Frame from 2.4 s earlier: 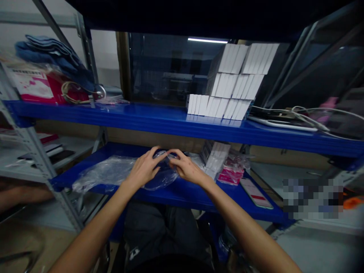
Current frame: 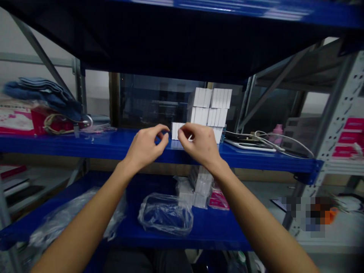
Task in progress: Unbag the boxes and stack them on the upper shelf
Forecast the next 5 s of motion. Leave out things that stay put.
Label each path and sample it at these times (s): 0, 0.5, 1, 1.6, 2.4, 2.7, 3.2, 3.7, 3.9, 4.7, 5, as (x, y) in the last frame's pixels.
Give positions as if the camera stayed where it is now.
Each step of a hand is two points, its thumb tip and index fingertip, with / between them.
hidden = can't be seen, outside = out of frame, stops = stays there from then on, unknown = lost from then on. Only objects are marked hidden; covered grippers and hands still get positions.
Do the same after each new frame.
clear plastic bag: (166, 214) (166, 214) (166, 214) (166, 214) (166, 214) (166, 214) (166, 214) (171, 216) (175, 204) (170, 218) (159, 219)
bundle of white medicine boxes: (177, 131) (179, 132) (179, 133) (160, 216) (169, 210) (167, 197) (169, 210) (170, 211) (163, 217) stops
left hand: (167, 136)/(170, 132) (168, 137)/(165, 131) (166, 125)/(157, 117) (147, 199)/(144, 187) (153, 223)/(150, 191) (159, 207)/(149, 184) (161, 204)/(160, 197) (153, 202)/(155, 198) (157, 197)/(158, 187) (167, 204)/(167, 190) (182, 221)/(183, 204)
right hand: (180, 132)/(177, 135) (171, 129)/(176, 123) (180, 133)/(190, 120) (173, 213)/(177, 192) (183, 220)/(190, 198) (175, 216)/(188, 189) (176, 222)/(181, 202) (188, 208)/(183, 209) (195, 204)/(193, 191) (186, 205)/(184, 206) (178, 216)/(177, 211)

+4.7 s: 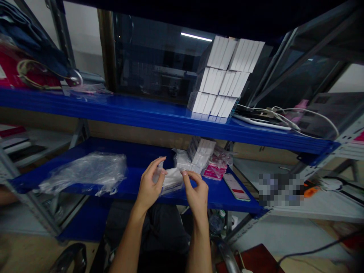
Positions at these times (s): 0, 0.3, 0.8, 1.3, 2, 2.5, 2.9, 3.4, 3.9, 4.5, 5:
clear plastic bag: (171, 181) (158, 182) (158, 182) (164, 183) (165, 182) (169, 183) (171, 182) (165, 187) (165, 183) (161, 181) (181, 154)
bundle of white medicine boxes: (171, 181) (171, 181) (171, 181) (171, 181) (171, 181) (171, 181) (171, 181) (171, 181) (165, 183) (161, 181) (182, 155)
left hand: (165, 171)/(166, 159) (178, 186)/(181, 171) (178, 183)/(182, 173) (175, 179)/(178, 175) (175, 178)/(174, 170) (172, 173)/(169, 170) (172, 183)/(172, 172) (162, 178)/(165, 174) (149, 174)/(146, 174) (148, 172)/(148, 175) (172, 158)/(170, 150)
right hand: (184, 173)/(182, 174) (176, 181)/(174, 177) (182, 181)/(179, 175) (181, 178)/(178, 173) (176, 180)/(175, 176) (178, 179)/(180, 173) (172, 179)/(176, 168) (166, 181)/(167, 177) (180, 177)/(183, 177) (166, 195)/(173, 175) (178, 161)/(192, 158)

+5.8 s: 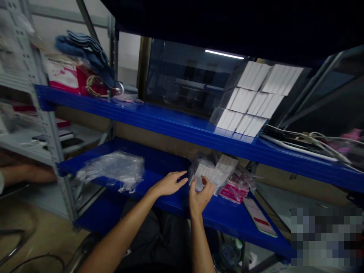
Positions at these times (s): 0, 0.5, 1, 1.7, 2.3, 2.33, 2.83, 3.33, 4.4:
clear plastic bag: hidden (125, 168) (130, 169) (157, 163) (168, 184) (167, 186) (135, 148) (118, 164) (157, 162)
left hand: (187, 179)/(188, 171) (131, 162)/(134, 161) (127, 165)/(131, 163) (148, 166)/(155, 169) (164, 181)/(171, 176) (163, 184)/(170, 176) (112, 140)/(115, 138) (102, 171)/(106, 164) (141, 157)/(149, 152)
right hand: (195, 179)/(200, 176) (128, 181)/(133, 174) (136, 166)/(135, 166) (164, 173)/(163, 175) (175, 188)/(174, 166) (175, 188)/(172, 168) (156, 146)/(152, 141) (129, 174)/(129, 172) (174, 167)/(167, 168)

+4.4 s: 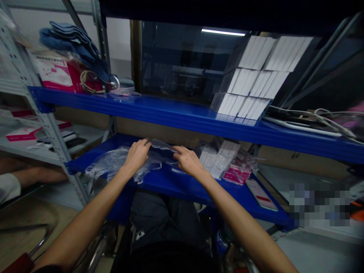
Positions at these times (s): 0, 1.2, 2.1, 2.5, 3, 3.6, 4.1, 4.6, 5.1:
clear plastic bag: (162, 154) (184, 180) (201, 171) stops
bundle of white medicine boxes: (256, 53) (256, 53) (256, 53) (257, 48) (248, 27) (211, 156) (198, 176) (192, 166) (189, 176)
left hand: (145, 150)/(153, 146) (169, 192)/(171, 168) (216, 106)/(219, 94) (220, 106)/(224, 79) (227, 89)/(216, 68) (190, 157)/(179, 135) (182, 181)/(181, 162) (180, 168)/(170, 150) (179, 166)/(176, 160)

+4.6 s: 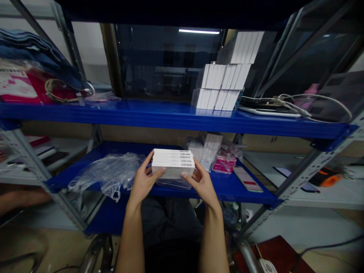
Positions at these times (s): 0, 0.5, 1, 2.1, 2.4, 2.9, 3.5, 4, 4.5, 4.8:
clear plastic bag: (172, 182) (172, 182) (175, 183) (181, 176) (173, 177) (176, 177) (172, 179) (174, 181) (176, 181) (172, 179)
bundle of white medicine boxes: (173, 163) (174, 173) (175, 174) (172, 173) (172, 173) (172, 173) (172, 173) (172, 173) (175, 179) (172, 178)
left hand: (164, 167)/(154, 151) (166, 165)/(164, 160) (161, 168)/(162, 167) (179, 172)/(178, 156) (183, 173)/(186, 170) (177, 166)/(176, 164) (175, 178)/(175, 171) (171, 170)/(174, 167) (158, 171)/(157, 167) (159, 171)/(155, 172)
right hand: (183, 175)/(190, 155) (181, 178)/(183, 168) (192, 178)/(194, 182) (193, 166)/(193, 166) (177, 172)/(176, 169) (183, 169)/(183, 168) (177, 173)/(175, 164) (177, 174)/(176, 170) (193, 169)/(194, 169) (181, 178)/(185, 167)

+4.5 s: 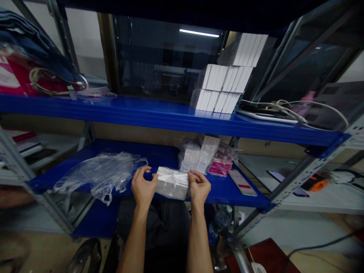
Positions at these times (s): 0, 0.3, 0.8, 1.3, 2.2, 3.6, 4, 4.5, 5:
clear plastic bag: (172, 184) (167, 182) (172, 166) (199, 143) stops
bundle of white medicine boxes: (172, 184) (168, 181) (174, 165) (199, 143) stops
clear plastic bag: hidden hidden hidden hidden (122, 168) (164, 172) (165, 169) (166, 170) (167, 174)
left hand: (153, 173)/(152, 168) (154, 173)/(150, 173) (162, 161)/(157, 154) (192, 140)/(193, 137) (107, 180)/(111, 168) (143, 172)/(151, 171) (149, 170)/(151, 165) (149, 167)/(152, 163) (153, 181)/(151, 157)
right hand: (189, 172)/(190, 171) (177, 180)/(182, 169) (175, 172)/(185, 163) (193, 139)/(206, 137) (142, 165)/(141, 154) (187, 169)/(182, 174) (184, 168)/(179, 156) (184, 173)/(181, 151) (187, 181)/(188, 171)

